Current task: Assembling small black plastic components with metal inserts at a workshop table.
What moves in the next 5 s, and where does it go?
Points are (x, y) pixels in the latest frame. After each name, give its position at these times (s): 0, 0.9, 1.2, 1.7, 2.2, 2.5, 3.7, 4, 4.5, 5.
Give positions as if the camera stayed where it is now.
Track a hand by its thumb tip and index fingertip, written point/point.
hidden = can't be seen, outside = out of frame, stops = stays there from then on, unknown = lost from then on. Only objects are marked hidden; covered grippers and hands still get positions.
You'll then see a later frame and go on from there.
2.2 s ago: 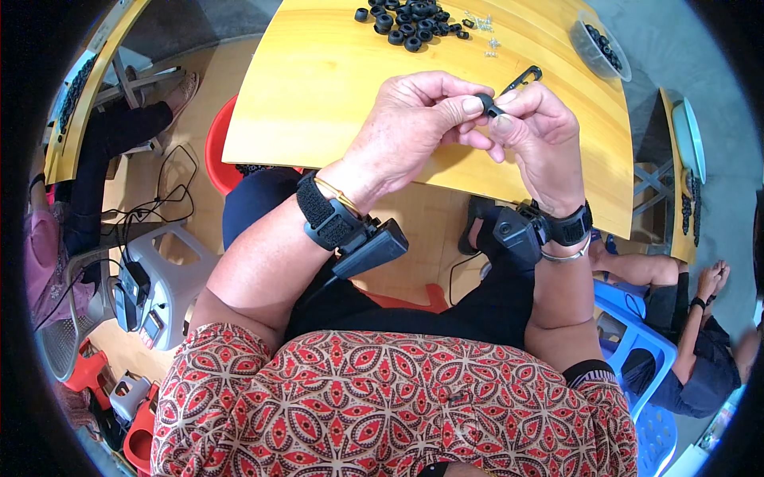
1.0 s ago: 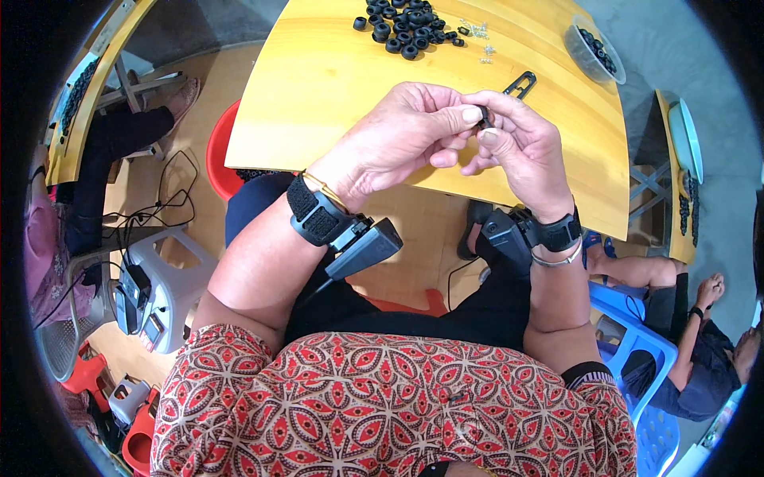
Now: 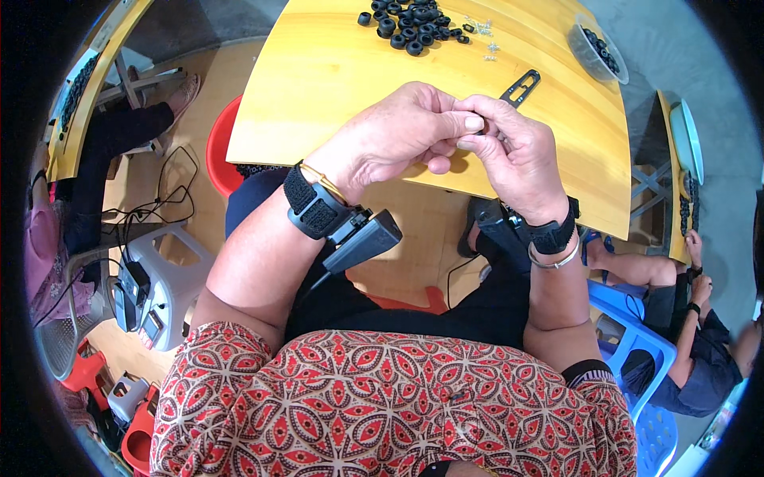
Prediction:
black plastic cord lock assembly: (480, 126) (479, 121) (483, 114) (490, 120) (511, 105) (500, 110) (500, 108) (501, 104) (506, 123) hidden
left hand: (480, 119)/(482, 133) (476, 105)/(475, 134) (476, 120)/(473, 96) (518, 168)/(519, 109) (505, 109)/(508, 97) (488, 94)/(496, 105) (480, 94)/(492, 109) (479, 92)/(491, 106) (481, 107)/(491, 121) (449, 93)/(467, 105)
right hand: (465, 134)/(464, 108) (465, 134)/(469, 105) (464, 134)/(472, 100) (468, 139)/(483, 107) (505, 120)/(496, 90) (504, 118)/(494, 91) (515, 114)/(516, 110) (523, 106)/(514, 105) (506, 124)/(503, 106) (567, 44)/(568, 41)

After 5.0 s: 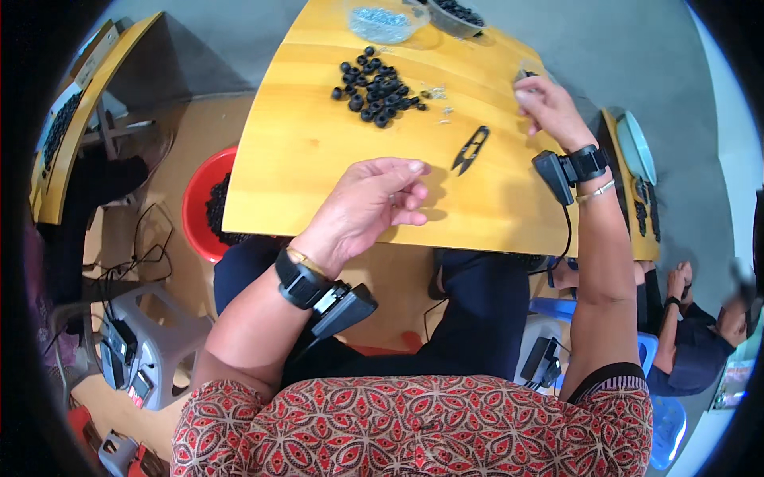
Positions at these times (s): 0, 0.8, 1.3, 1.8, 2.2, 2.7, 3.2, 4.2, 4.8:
round black plastic housing: hidden hidden hidden hidden hidden hidden hidden (426, 97) (415, 170)
small metal spring: hidden hidden hidden hidden (456, 79) (437, 143) (443, 172) (412, 148) (409, 147)
left hand: (416, 162)/(431, 170) (415, 165)/(431, 177) (417, 165)/(434, 176) (416, 165)/(433, 176) (414, 159)/(431, 166) (421, 146)/(442, 154) (427, 167)/(439, 177) (403, 150)/(419, 156) (405, 150)/(417, 159)
right hand: (515, 95)/(516, 90) (436, 91)/(437, 88) (467, 74)/(470, 78) (443, 81)/(459, 93) (464, 79)/(454, 83) (446, 148)/(438, 137) (437, 112)/(438, 108) (431, 98)/(417, 96) (428, 183)/(420, 161)

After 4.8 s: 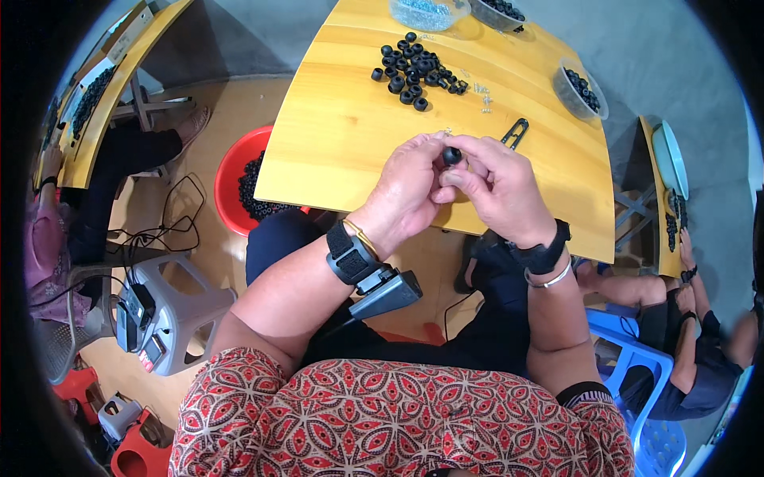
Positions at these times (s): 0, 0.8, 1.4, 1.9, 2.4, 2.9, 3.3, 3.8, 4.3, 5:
round black plastic housing: (451, 155) (465, 171) (463, 138) (468, 135) (475, 141) (470, 133) (475, 142) stops
small black plastic plunger: hidden hidden hidden (529, 148) (521, 153) (522, 139) (523, 139) (510, 136) (498, 135) (491, 135)
small metal spring: (446, 132) (483, 142) (490, 139) (491, 137) (485, 138) (470, 131) (476, 139) (475, 138) hidden hidden
left hand: (442, 135)/(454, 145) (472, 139)/(478, 150) (449, 128)/(473, 128) (461, 129)/(477, 125) (472, 138)/(479, 138) (461, 129)/(480, 126) (464, 137)/(482, 135) stops
right hand: (463, 168)/(457, 146) (489, 146)/(489, 140) (501, 137)/(496, 135) (501, 138)/(502, 132) (493, 144)/(494, 137) (528, 138)/(510, 120) (536, 131)/(511, 129) (519, 137)/(501, 117) (502, 138)/(488, 128) (491, 141)/(489, 127)

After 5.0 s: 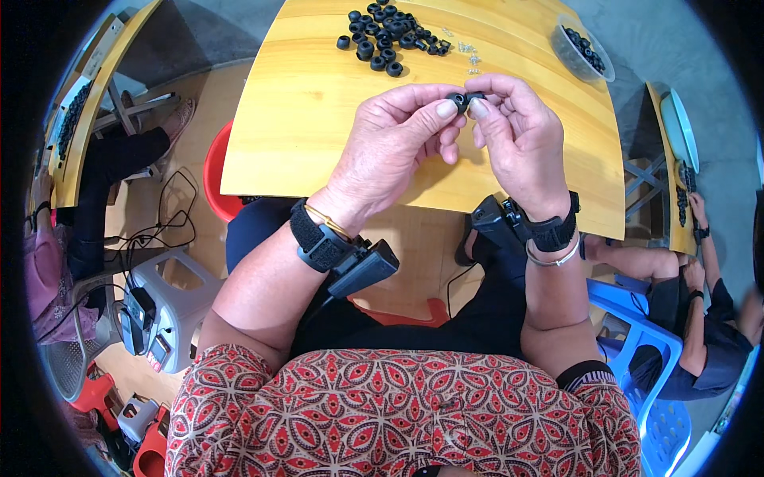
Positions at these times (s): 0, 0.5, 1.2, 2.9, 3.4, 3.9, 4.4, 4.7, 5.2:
right hand: (476, 105)/(472, 89) (477, 104)/(480, 90) (482, 102)/(469, 89) (477, 107)/(473, 91) (469, 108)/(467, 95) (480, 107)/(477, 99) (478, 106)/(479, 99) (472, 109)/(477, 101) (471, 116)/(473, 109)

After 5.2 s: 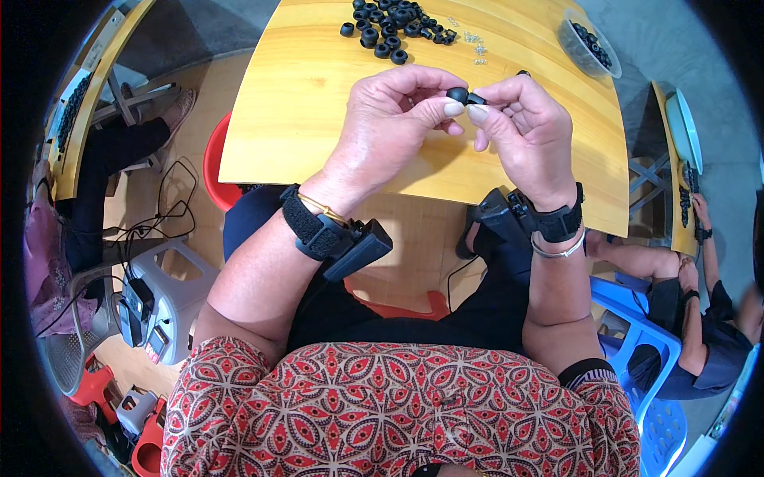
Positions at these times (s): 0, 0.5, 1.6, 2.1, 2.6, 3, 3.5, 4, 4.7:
round black plastic housing: (457, 95) (464, 109) (465, 113) (470, 114) (460, 101) (460, 104) (464, 110) (458, 103) (456, 102)
small black plastic plunger: (476, 99) (480, 114) (479, 121) (485, 117) (478, 103) (480, 108) (478, 115) (472, 106) (470, 104)
left hand: (452, 101)/(460, 84) (456, 108)/(467, 98) (457, 112)/(469, 105) (469, 113)/(480, 107) (453, 100)/(465, 97) (455, 107)/(463, 98) (457, 109)/(469, 100) (446, 97)/(460, 100) (449, 99)/(457, 96)
right hand: (476, 106)/(479, 98) (481, 120)/(488, 119) (480, 125)/(487, 126) (489, 117)/(494, 116) (477, 108)/(478, 95) (478, 116)/(484, 108) (478, 120)/(483, 114) (481, 106)/(481, 105) (476, 110)/(479, 105)

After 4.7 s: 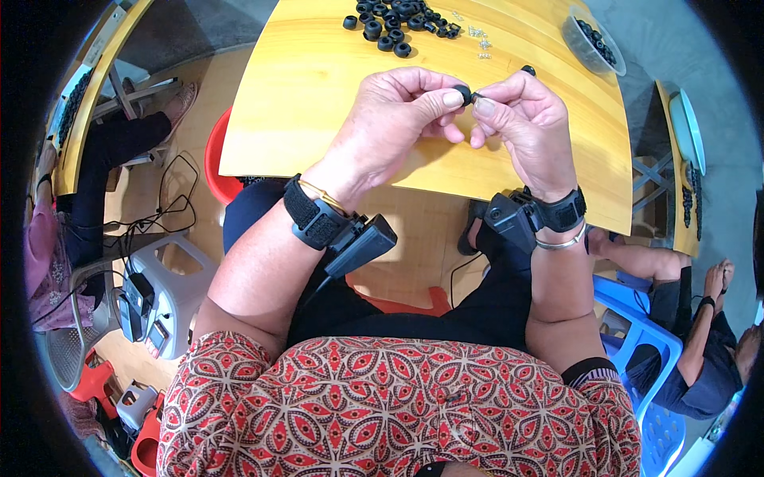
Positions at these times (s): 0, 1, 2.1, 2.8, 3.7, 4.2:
round black plastic housing: (461, 95) (469, 111) (469, 114) (471, 113) (481, 108) (485, 135)
small black plastic plunger: (475, 98) (477, 119) hidden (471, 125) (484, 122) (493, 149)
left hand: (454, 92)/(462, 90) (464, 107)/(476, 107) (471, 107)/(481, 131) (461, 98)/(468, 128) (487, 145)/(476, 78) (539, 197)/(519, 129)
right hand: (482, 104)/(484, 99) (472, 125)/(488, 123) (459, 136)/(459, 101) (463, 128)/(464, 100) (470, 131)/(473, 96) (468, 154)/(472, 117)

